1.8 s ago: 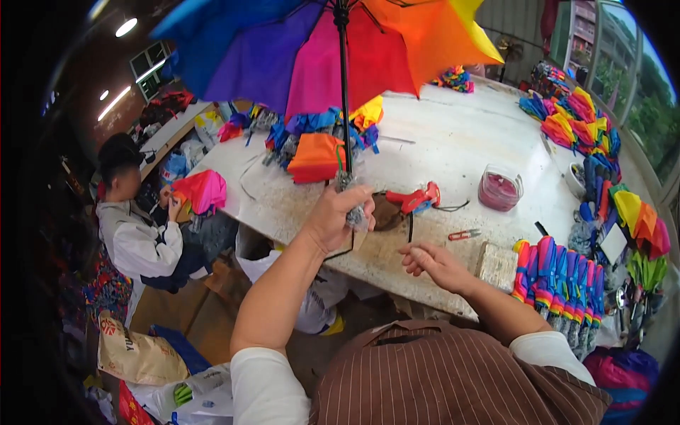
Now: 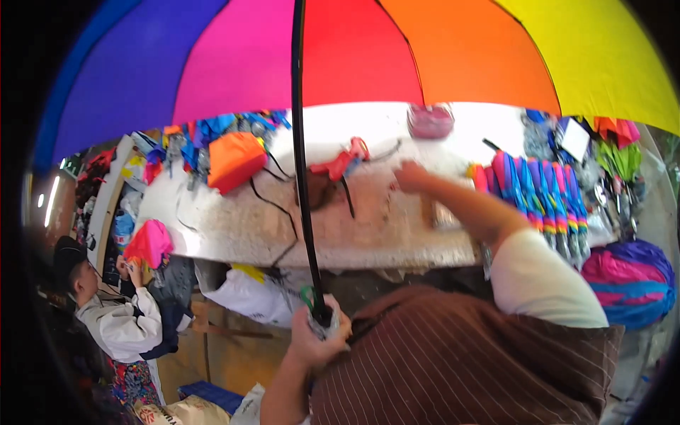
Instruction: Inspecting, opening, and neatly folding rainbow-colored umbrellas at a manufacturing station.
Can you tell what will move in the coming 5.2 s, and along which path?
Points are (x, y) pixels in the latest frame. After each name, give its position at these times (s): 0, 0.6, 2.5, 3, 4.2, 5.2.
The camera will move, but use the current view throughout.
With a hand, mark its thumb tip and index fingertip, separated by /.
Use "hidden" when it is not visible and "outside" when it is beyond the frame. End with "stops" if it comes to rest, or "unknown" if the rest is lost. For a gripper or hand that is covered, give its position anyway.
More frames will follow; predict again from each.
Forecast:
rainbow folding umbrella: (308, 74) outside (250, 45) (293, 37) (296, 62) (304, 66)
red thread snips: (395, 186) (396, 184) (355, 122) (410, 145) stops
left hand: (346, 326)/(334, 317) (326, 288)/(318, 282) (330, 332)/(318, 319) (343, 338)/(331, 324) (350, 345)/(340, 335) (359, 349)/(350, 332)
right hand: (393, 189)/(398, 177) (404, 192)/(404, 183) (360, 129)/(351, 113) outside/(308, 5) outside/(305, 9) (330, 165)/(323, 173)

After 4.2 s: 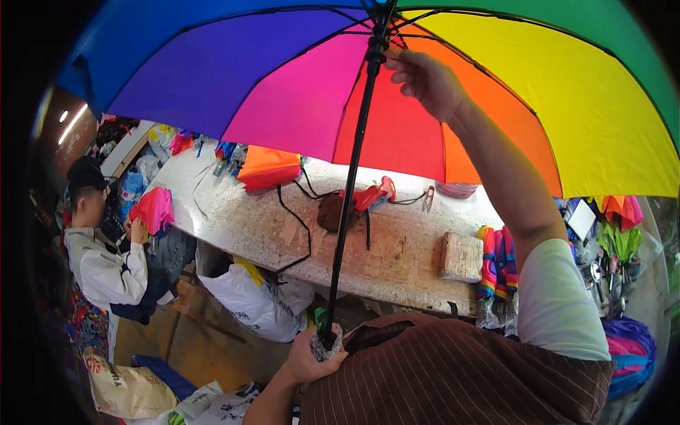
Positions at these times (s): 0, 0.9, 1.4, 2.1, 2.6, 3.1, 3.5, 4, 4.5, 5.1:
rainbow folding umbrella: (367, 96) (376, 102) (399, 85) (317, 180) (307, 261) (319, 281) (294, 266) (344, 240) (354, 240) (348, 247)
red thread snips: (429, 197) (429, 197) (429, 197) (429, 197) (429, 197) (429, 197) (429, 197) (427, 204) (455, 194) (407, 263)
left hand: (343, 356)/(335, 345) (352, 361)/(347, 344) (334, 361)/(327, 320) (325, 252)/(314, 237) (276, 301)/(274, 286) (261, 333)/(249, 313) (258, 313)/(247, 306) (330, 282)/(330, 280) (339, 266)/(355, 269) (352, 260)/(363, 267)
right hand: (405, 51)/(389, 54) (374, 191)/(361, 198) (415, 34)/(402, 41) (324, 247)/(316, 248) (402, 209)/(392, 198) (385, 253)/(376, 239) (354, 218)/(345, 222) (434, 205)/(428, 199) (454, 198)/(447, 193) (404, 272)/(403, 256)

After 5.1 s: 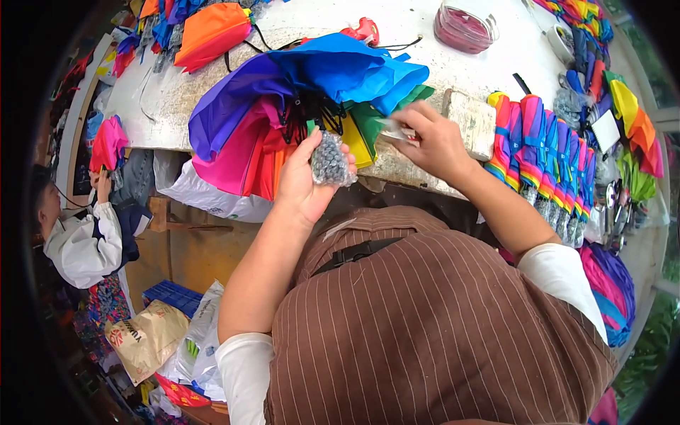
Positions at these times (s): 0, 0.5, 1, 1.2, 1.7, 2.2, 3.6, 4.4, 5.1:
rainbow folding umbrella: (308, 112) (293, 109) (295, 112) (268, 100) (289, 122) (267, 104) (291, 124) (307, 115) (303, 115)
red thread snips: (396, 132) (375, 124) (405, 189) (408, 191) (402, 167) (407, 180) (435, 81) stops
left hand: (315, 129)/(332, 137) (302, 126)/(320, 132) (315, 147)/(324, 149) (313, 165)/(303, 160) (293, 155)/(309, 161) (292, 176)/(276, 169) (280, 163)/(293, 169) (246, 159)/(261, 161) (248, 168)/(265, 175)
right hand: (393, 143)/(391, 121) (387, 114)/(381, 112) (398, 202)/(409, 195) (404, 202)/(415, 198) (397, 164)/(396, 165) (410, 180)/(401, 189) (421, 121)/(423, 111) (397, 191)/(407, 192) (398, 192)/(402, 183)

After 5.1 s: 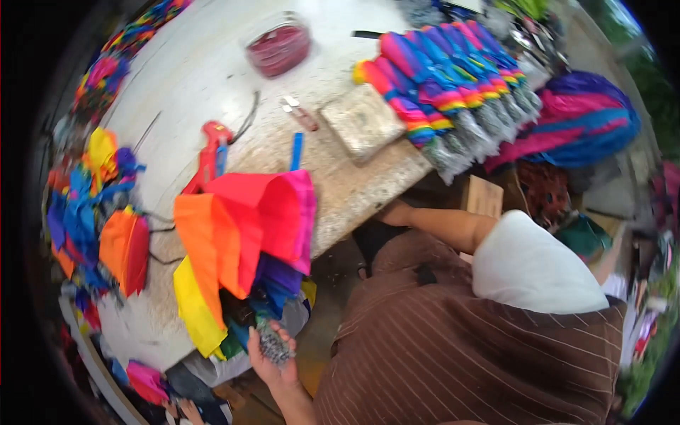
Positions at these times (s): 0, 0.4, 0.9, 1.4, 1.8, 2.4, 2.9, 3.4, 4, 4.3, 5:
rainbow folding umbrella: (246, 250) (238, 257) (254, 253) (271, 258) (262, 249) (215, 249) (257, 352) (259, 332) (305, 282) (285, 209) (318, 230)
left hand: (252, 326)/(268, 319) (279, 314)/(291, 310) (301, 300)/(309, 299) (319, 295)/(323, 289) (311, 280)/(319, 280) (300, 291)/(296, 267) (256, 389)/(238, 350) (229, 390)/(203, 348) (294, 317)/(258, 294) (261, 364)/(258, 351) (475, 397)/(408, 377)
right hand: (375, 213)/(371, 202) (393, 205)/(387, 195) (400, 196)/(397, 185) (442, 194)/(439, 185) (441, 205)/(449, 199) (325, 278)/(315, 275) (380, 343)/(370, 345) (350, 260)/(303, 284) (367, 309)/(336, 312) (355, 234)/(348, 235) (343, 225)/(310, 200)

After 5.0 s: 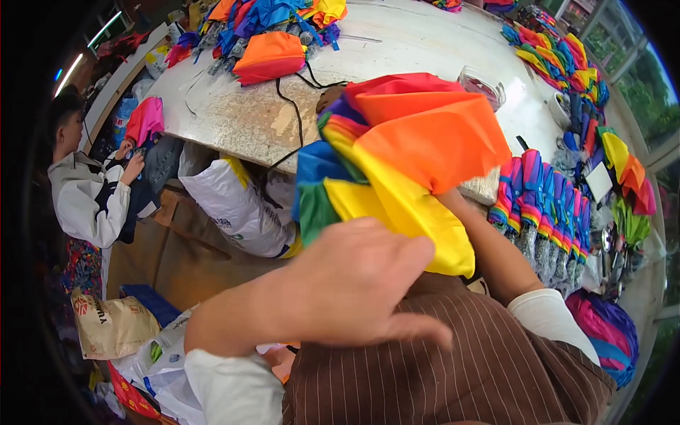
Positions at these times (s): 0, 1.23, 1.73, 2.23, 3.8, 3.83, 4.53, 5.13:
rainbow folding umbrella: (398, 170) (417, 189) (412, 203) (403, 194) (389, 236) (395, 236) (462, 159) (477, 167)
left hand: (425, 303)/(402, 224) outside (206, 67)/outside (330, 101)/(309, 33) (350, 206)/(374, 191) (360, 205)/(384, 194) (354, 96)/(364, 79) (301, 96)/(309, 103)
right hand: (415, 182)/(413, 153) (436, 180)/(442, 153) (442, 194)/(438, 179) (446, 186)/(453, 182) (426, 209)/(427, 202) (421, 211)/(421, 204) (464, 197)/(438, 186) (494, 208)/(478, 220)

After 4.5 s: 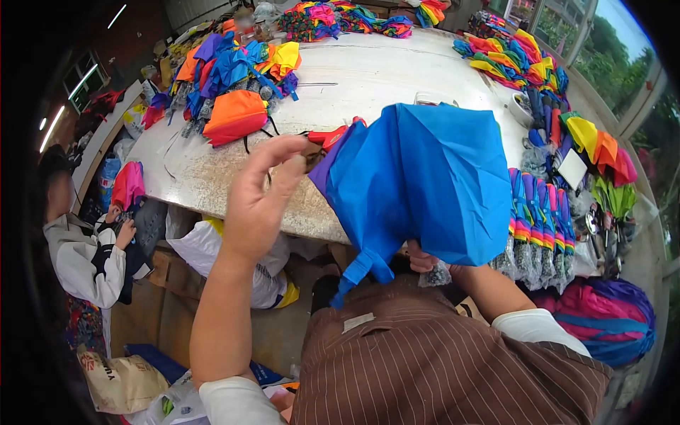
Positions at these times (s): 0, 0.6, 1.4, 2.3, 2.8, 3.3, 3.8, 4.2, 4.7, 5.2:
rainbow folding umbrella: (420, 191) (435, 197) (421, 202) (324, 212) (286, 251) (323, 230) (345, 258) (358, 277) (382, 292) (385, 301)
left hand: (294, 165)/(303, 144) (252, 170)/(261, 174) (299, 185)/(297, 180) (241, 214)/(272, 183) (208, 222)/(236, 200) (276, 217)/(263, 183) (346, 262)/(326, 239) (356, 300)/(336, 282) (371, 335)/(366, 316) (368, 348)/(371, 334)
right hand: (428, 228)/(402, 222) (460, 232)/(444, 247) (439, 253)/(425, 270) (361, 288)/(349, 249) (377, 299)/(364, 293) (395, 249)/(394, 237) (387, 251)/(390, 237) (426, 294)/(413, 251) (413, 293)/(409, 274) (427, 322)/(422, 314)

